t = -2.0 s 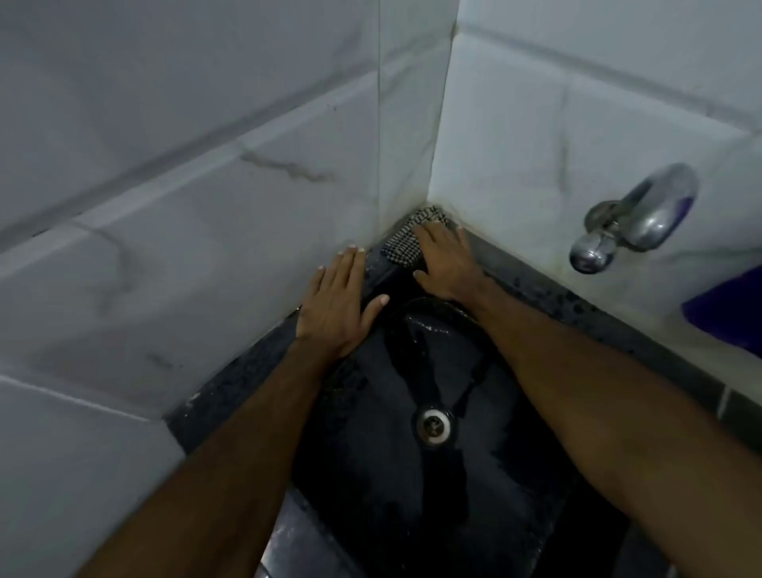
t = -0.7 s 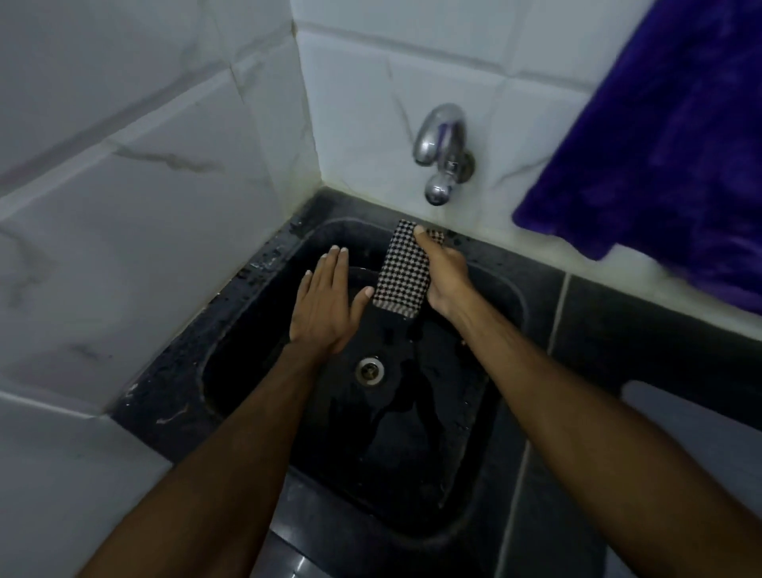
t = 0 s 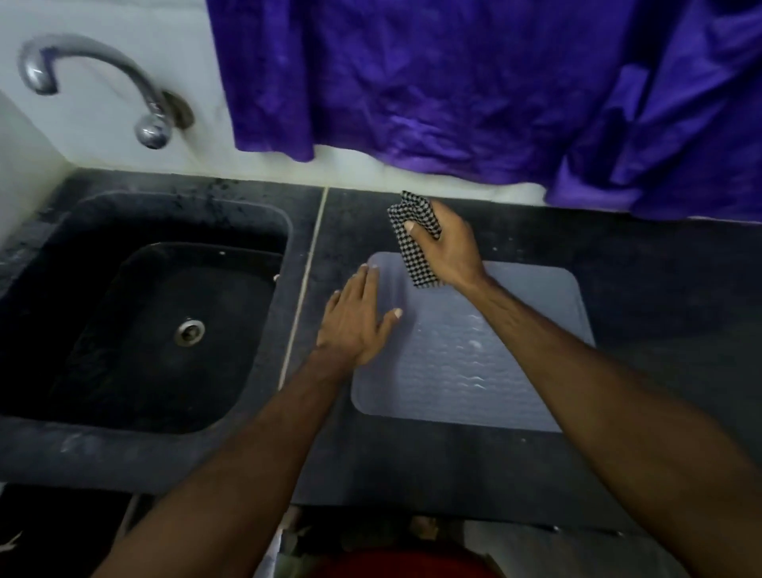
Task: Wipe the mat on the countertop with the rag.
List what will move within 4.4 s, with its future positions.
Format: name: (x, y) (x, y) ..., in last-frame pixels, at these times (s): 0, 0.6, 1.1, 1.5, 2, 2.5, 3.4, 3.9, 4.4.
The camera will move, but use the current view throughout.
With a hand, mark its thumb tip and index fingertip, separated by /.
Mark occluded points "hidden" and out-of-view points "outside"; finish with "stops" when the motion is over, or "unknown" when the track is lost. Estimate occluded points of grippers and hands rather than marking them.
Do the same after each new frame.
black and white checkered rag: (417, 240) (580, 288) (507, 260) (502, 278) (496, 279) (495, 279) (484, 274) (488, 272) (489, 271)
left hand: (399, 306)/(371, 265) (484, 392)/(483, 318) (479, 384)/(485, 300) stops
right hand: (412, 223)/(414, 206) (578, 286)/(580, 264) (531, 274)/(504, 251) (529, 292)/(502, 275) (521, 293)/(493, 276) (520, 292)/(492, 275) (501, 279)/(472, 266) (503, 276)/(477, 268) (507, 276)/(478, 267)

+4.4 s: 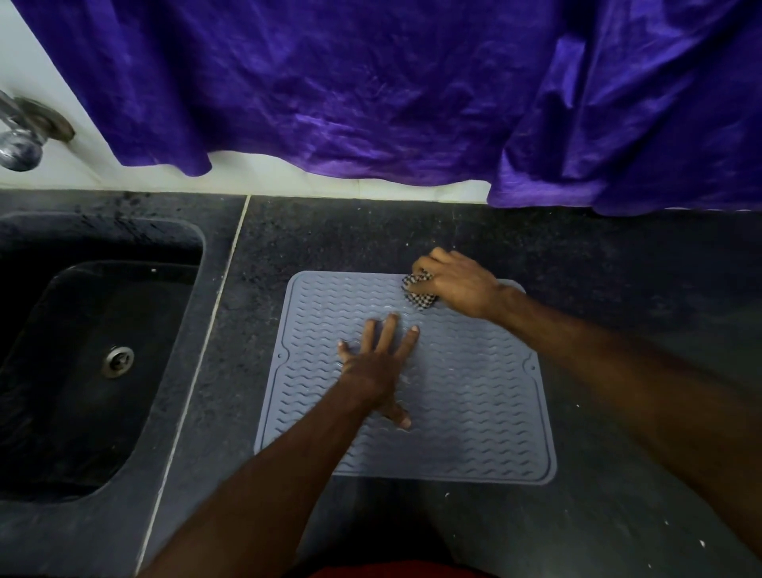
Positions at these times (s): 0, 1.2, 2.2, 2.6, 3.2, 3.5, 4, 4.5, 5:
black and white checkered rag: (420, 291) (467, 293) (458, 291) (431, 293) (449, 290) (416, 289) (409, 297) (430, 296) (444, 293)
right hand: (440, 296)/(408, 286) (483, 294)/(452, 283) (471, 290)/(444, 280) (445, 290)/(415, 279) (456, 294)/(438, 279) (426, 288)/(403, 276) (418, 297)/(395, 292) (440, 295)/(412, 287) (453, 295)/(437, 289)

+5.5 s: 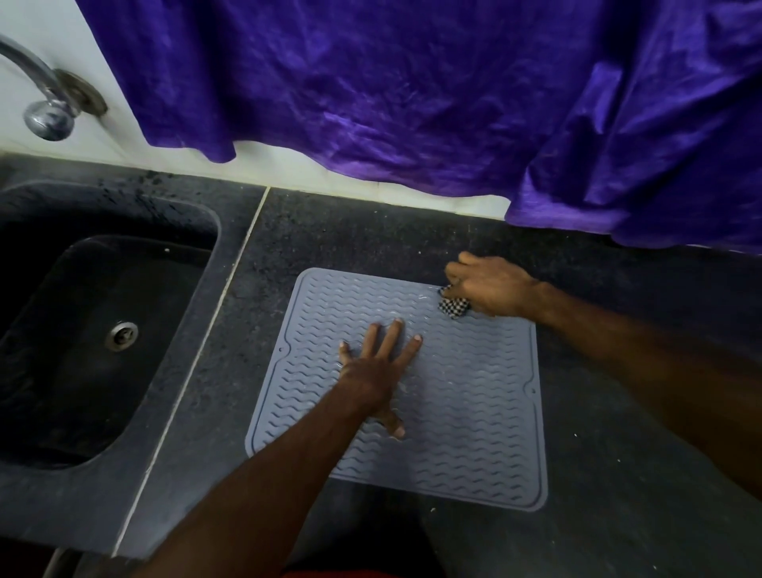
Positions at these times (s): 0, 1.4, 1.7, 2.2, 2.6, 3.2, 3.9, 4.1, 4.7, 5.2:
black and white checkered rag: (455, 304) (402, 305) (458, 306) (452, 305) (442, 300) (445, 291) (441, 305) (461, 305) (390, 279) (409, 309)
right hand: (473, 300)/(447, 294) (420, 300)/(389, 288) (457, 309)/(441, 298) (426, 299)/(420, 284) (452, 304)/(433, 298) (436, 298)/(430, 293) (417, 292)/(422, 286) (433, 292)/(441, 287) (394, 288)/(385, 272) (431, 315)/(395, 295)

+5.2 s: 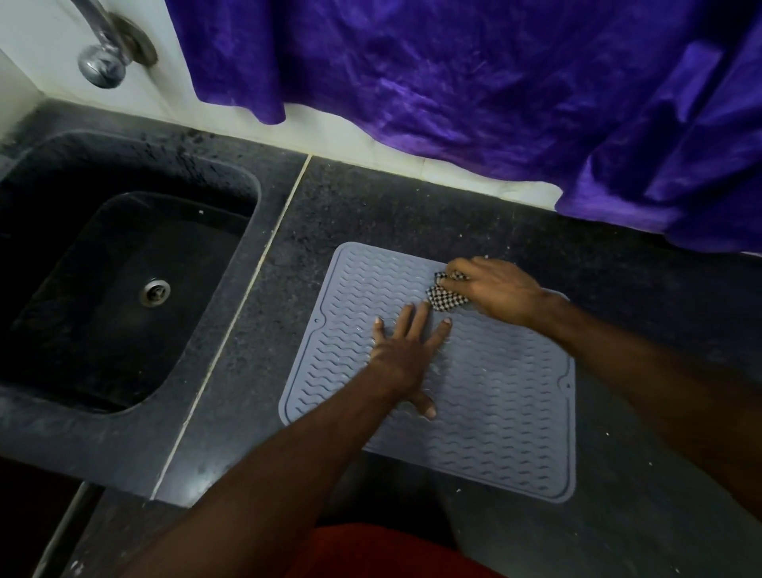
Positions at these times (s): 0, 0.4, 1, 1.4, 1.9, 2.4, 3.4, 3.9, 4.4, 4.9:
black and white checkered rag: (449, 292) (391, 274) (401, 273) (429, 282) (374, 276) (361, 279) (433, 300) (375, 304) (336, 297) (363, 304)
left hand: (428, 415)/(445, 317) (417, 390)/(423, 312) (392, 397)/(390, 308) (390, 398)/(390, 309) (392, 396)/(390, 308) (393, 396)/(389, 309) (386, 397)/(412, 343) (389, 397)/(409, 352) (394, 388)/(410, 350) (390, 390)/(412, 349)
right hand: (470, 300)/(435, 276) (412, 279)/(375, 262) (424, 279)/(389, 261) (451, 292)/(412, 275) (395, 278)/(361, 264) (376, 282)/(348, 270) (454, 307)/(420, 293) (395, 309)/(366, 296) (357, 299)/(326, 286) (373, 307)/(351, 294)

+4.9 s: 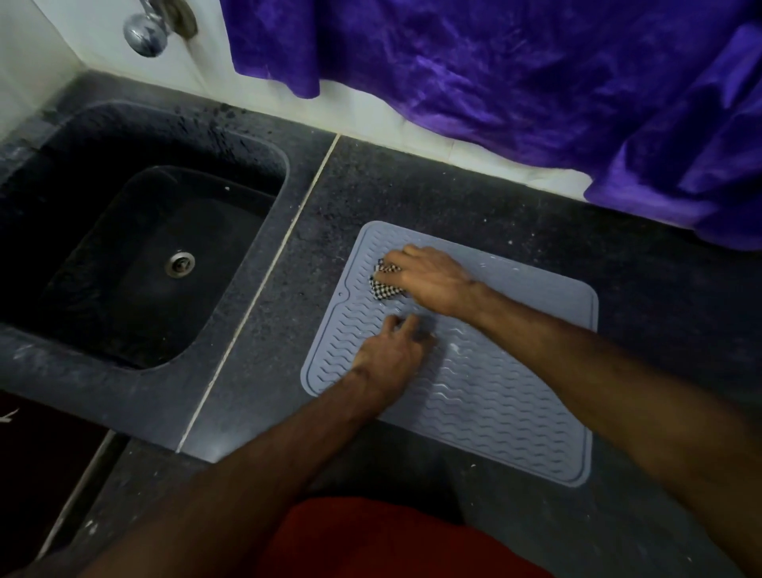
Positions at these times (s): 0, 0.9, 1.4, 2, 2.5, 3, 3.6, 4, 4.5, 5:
black and white checkered rag: (387, 280) (486, 309) (503, 324) (483, 295) (486, 292) (478, 289) (469, 285) (455, 281) stops
left hand: (409, 365)/(433, 327) (414, 365)/(433, 332) (414, 365)/(432, 332) (417, 367)/(436, 331) (416, 366)/(436, 330) (413, 363)/(435, 327) (407, 366)/(436, 287) stops
right hand: (396, 283)/(375, 270) (509, 321)/(473, 301) (525, 334)/(493, 317) (503, 303)/(474, 287) (499, 292)/(472, 278) (486, 290)/(468, 277) (481, 292)/(457, 275) (470, 292)/(442, 273) (463, 289)/(442, 275) (477, 288)/(451, 271)

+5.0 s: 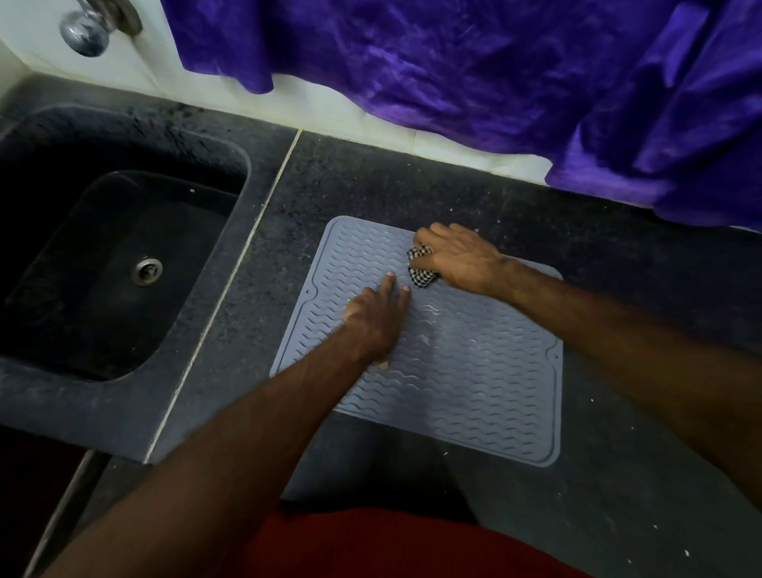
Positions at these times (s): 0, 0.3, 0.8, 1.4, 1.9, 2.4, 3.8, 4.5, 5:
black and white checkered rag: (423, 268) (439, 266) (443, 272) (449, 281) (454, 291) (449, 276) (477, 292) (449, 318) (441, 316)
right hand: (444, 277)/(417, 262) (438, 272)/(431, 257) (457, 279)/(430, 266) (435, 278)/(448, 264) (430, 275)/(431, 259) (418, 265)/(415, 266) (449, 275)/(443, 268) (421, 301)/(415, 301) (416, 295)/(413, 296)

